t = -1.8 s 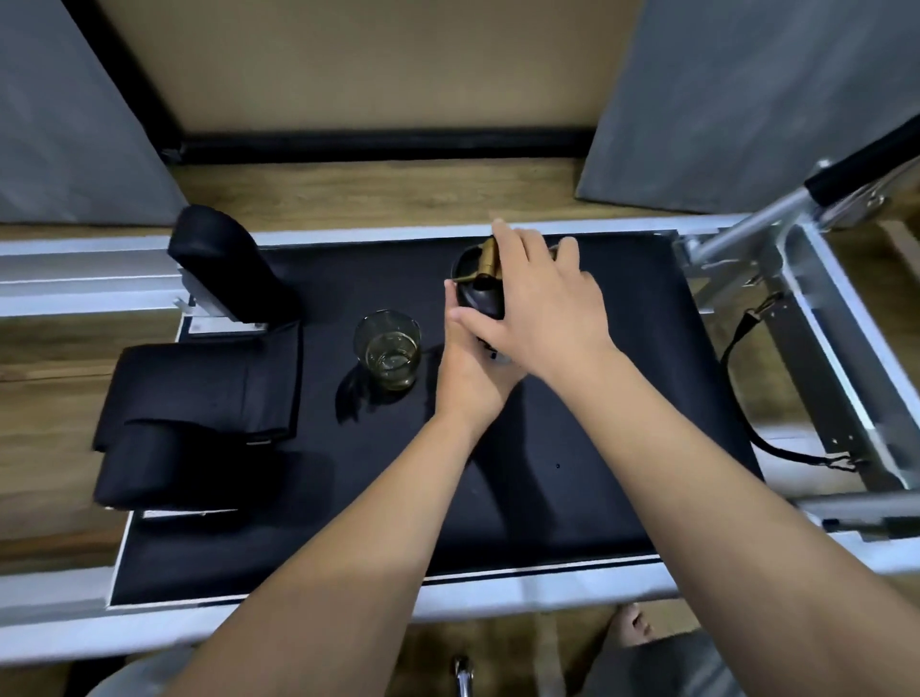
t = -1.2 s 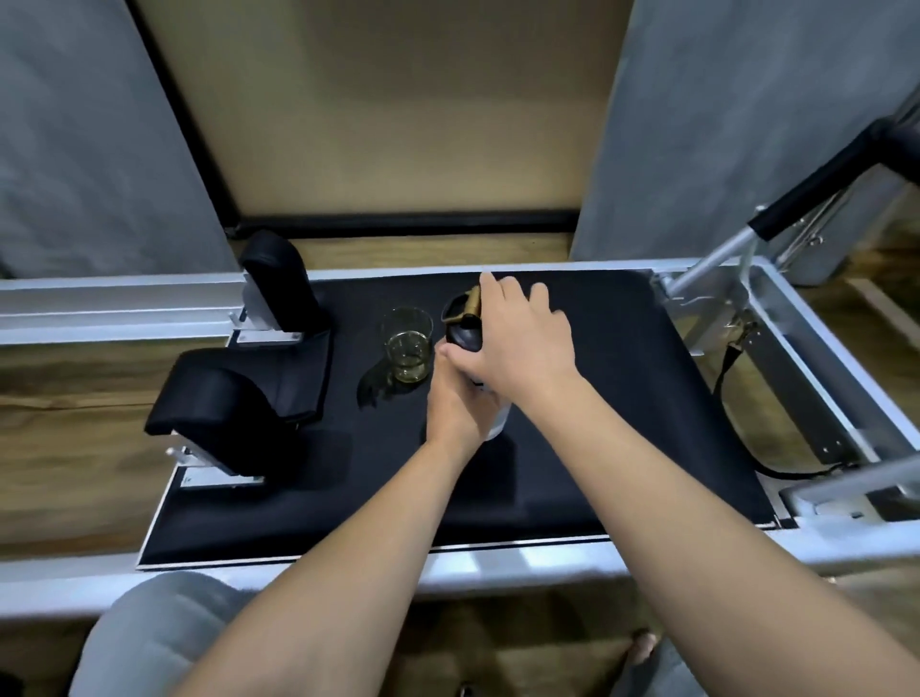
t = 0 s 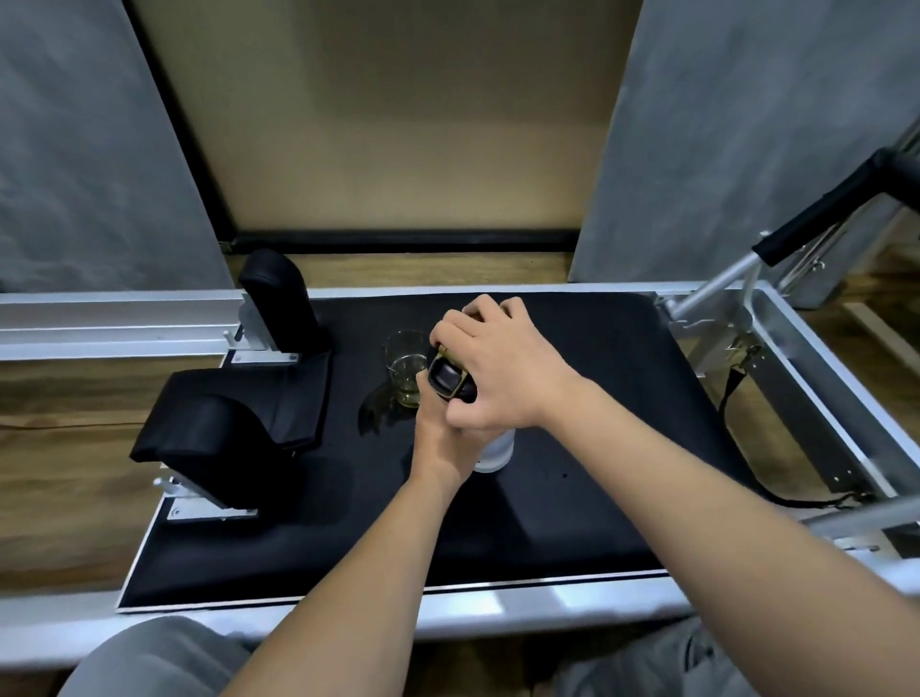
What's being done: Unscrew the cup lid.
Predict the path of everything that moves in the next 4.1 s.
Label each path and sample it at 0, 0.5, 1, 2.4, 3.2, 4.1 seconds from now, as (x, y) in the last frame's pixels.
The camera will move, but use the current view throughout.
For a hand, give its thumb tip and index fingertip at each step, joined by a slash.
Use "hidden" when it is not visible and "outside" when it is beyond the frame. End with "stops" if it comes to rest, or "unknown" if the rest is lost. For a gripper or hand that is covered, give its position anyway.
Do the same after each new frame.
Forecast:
translucent plastic shaker cup: (489, 434) (492, 421) (494, 420) (500, 419) (503, 423) (494, 425)
black cup lid with gold flip cap: (466, 372) (481, 369) (484, 363) (497, 357) (498, 367) (486, 367)
left hand: (455, 370)/(473, 362) (494, 370)/(482, 362) (526, 418)/(469, 373) (536, 404)/(484, 351) (533, 405)/(495, 354) (527, 406)/(472, 368)
right hand: (450, 403)/(449, 349) (444, 319)/(511, 293) (443, 366)/(460, 330) (438, 342)/(461, 312) (434, 318)/(507, 303) (462, 393)/(464, 342)

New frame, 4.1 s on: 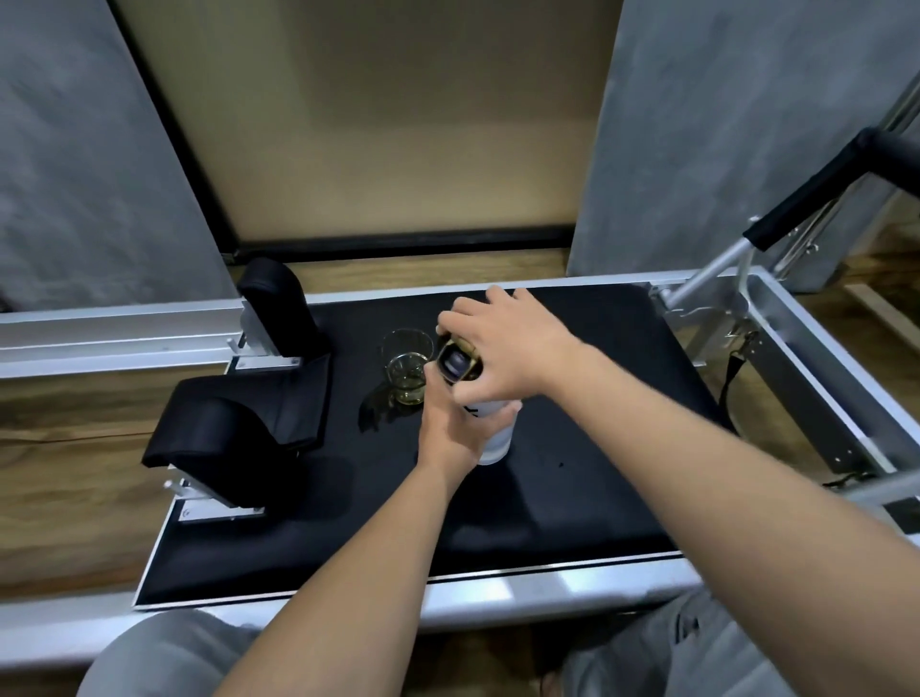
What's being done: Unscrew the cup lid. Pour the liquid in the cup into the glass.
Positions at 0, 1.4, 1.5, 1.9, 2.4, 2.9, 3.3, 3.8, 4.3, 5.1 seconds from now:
translucent plastic shaker cup: (486, 417) (490, 412) (491, 413) (492, 413) (490, 416) (491, 414) (491, 414) (493, 414) (491, 406) (483, 387)
black cup lid with gold flip cap: (476, 361) (484, 356) (483, 358) (479, 354) (476, 358) (475, 355) (477, 353) (485, 359) (482, 338) (562, 426)
left hand: (517, 398)/(464, 363) (517, 388)/(472, 350) (523, 401)/(474, 350) (495, 368)/(479, 351) (519, 408)/(468, 355) (509, 413)/(478, 350) (500, 375)/(474, 348) (523, 401)/(475, 352) (518, 399)/(475, 357) (515, 402)/(464, 366)
right hand: (450, 386)/(452, 337) (423, 341)/(458, 313) (418, 298)/(476, 273) (450, 382)/(446, 331) (437, 360)/(447, 329) (437, 378)/(452, 323) (433, 375)/(478, 319) (432, 340)/(478, 295) (453, 366)/(449, 314) (589, 409)/(587, 388)

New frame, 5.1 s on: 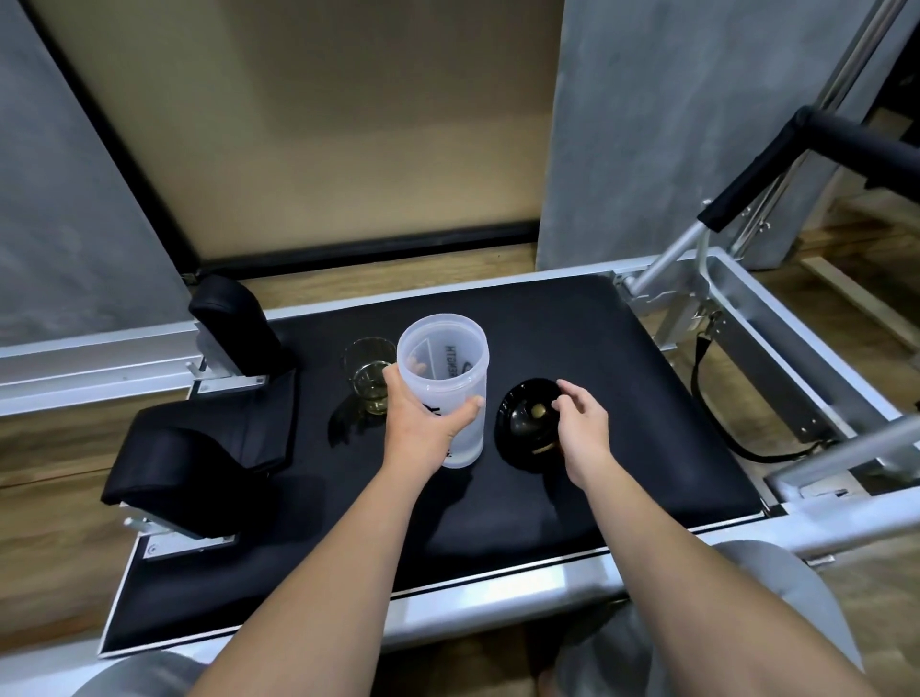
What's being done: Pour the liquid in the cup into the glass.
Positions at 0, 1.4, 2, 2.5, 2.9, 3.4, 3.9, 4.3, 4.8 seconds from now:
translucent plastic shaker cup: (447, 391) (441, 368) (431, 360) (427, 381) stops
black cup lid with gold flip cap: (533, 423) (519, 453) stops
left hand: (480, 404)/(427, 371) (471, 363)/(417, 333) (436, 331)/(402, 319) (415, 364)/(405, 358) (405, 358)/(398, 352) (407, 360)/(406, 361) (410, 356)/(413, 369) (392, 357)/(413, 361) (392, 355)/(412, 369)
right hand: (557, 403)/(554, 382) (411, 426)/(459, 345) (413, 410)/(458, 322) (407, 431)/(445, 341) (408, 440)/(446, 334) (423, 437)/(443, 352) (426, 433)/(448, 352) stops

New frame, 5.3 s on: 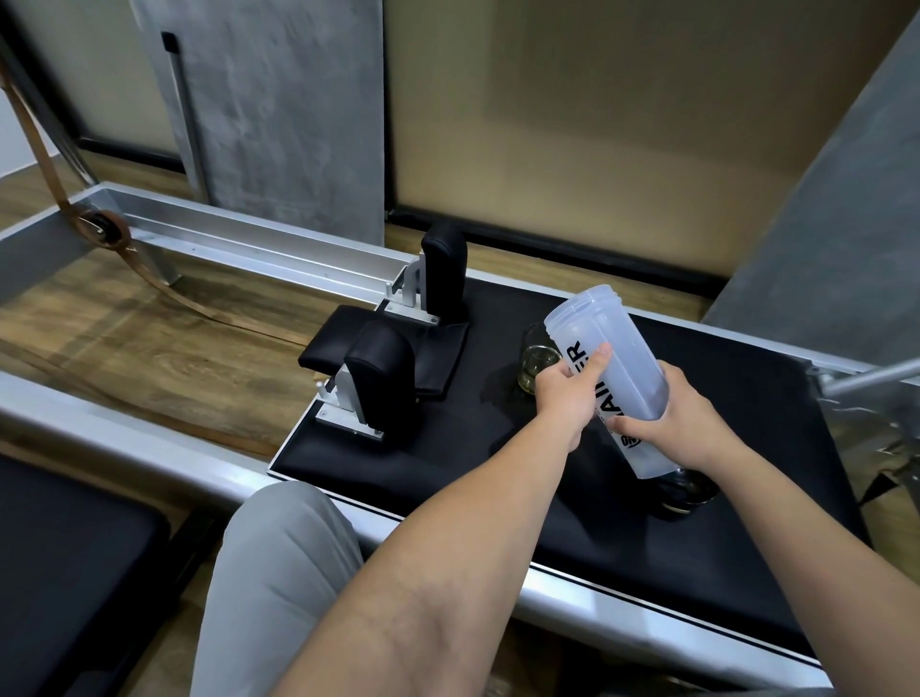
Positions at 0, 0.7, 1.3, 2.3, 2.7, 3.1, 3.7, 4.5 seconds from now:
left hand: (608, 354)/(601, 375) (609, 344)/(598, 371) (607, 346)/(600, 373) (603, 344)/(600, 368) (605, 343)/(596, 372) (605, 339)/(594, 372) (606, 337)/(600, 370) (610, 334)/(601, 368)

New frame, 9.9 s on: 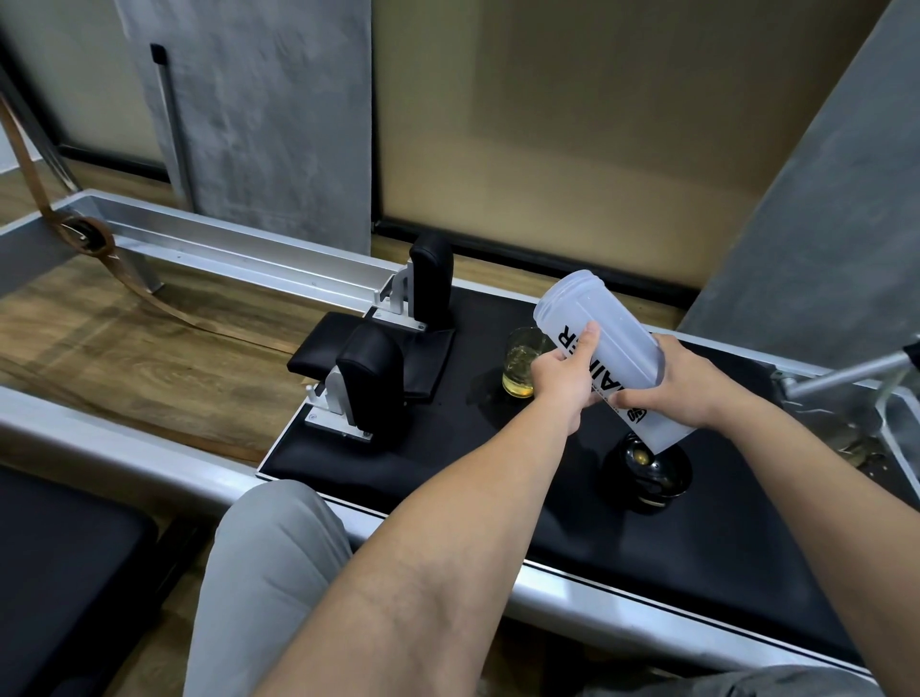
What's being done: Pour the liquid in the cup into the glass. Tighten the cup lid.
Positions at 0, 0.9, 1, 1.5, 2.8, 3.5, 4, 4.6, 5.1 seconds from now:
translucent plastic shaker cup: (614, 359) (612, 360) (612, 361) (612, 360) (611, 361) (591, 369) (640, 335) (612, 414) (626, 420)
black cup lid with gold flip cap: (655, 471) (655, 471) (655, 471) (655, 471) (655, 471) (655, 471) (655, 471) (654, 459) (714, 389)
left hand: (598, 326)/(595, 361) (595, 328)/(594, 361) (594, 328)/(593, 361) (595, 327)/(593, 360) (593, 328)/(589, 363) (587, 335)/(578, 342) (667, 343)/(607, 300) (626, 447)/(582, 390) (665, 384)/(606, 313)
right hand: (610, 403)/(638, 349) (610, 405)/(637, 350) (610, 405)/(637, 351) (609, 405)/(637, 349) (609, 406)/(638, 353) (579, 415)/(620, 352) (595, 404)/(649, 343) (623, 488)/(698, 438) (676, 405)/(747, 366)

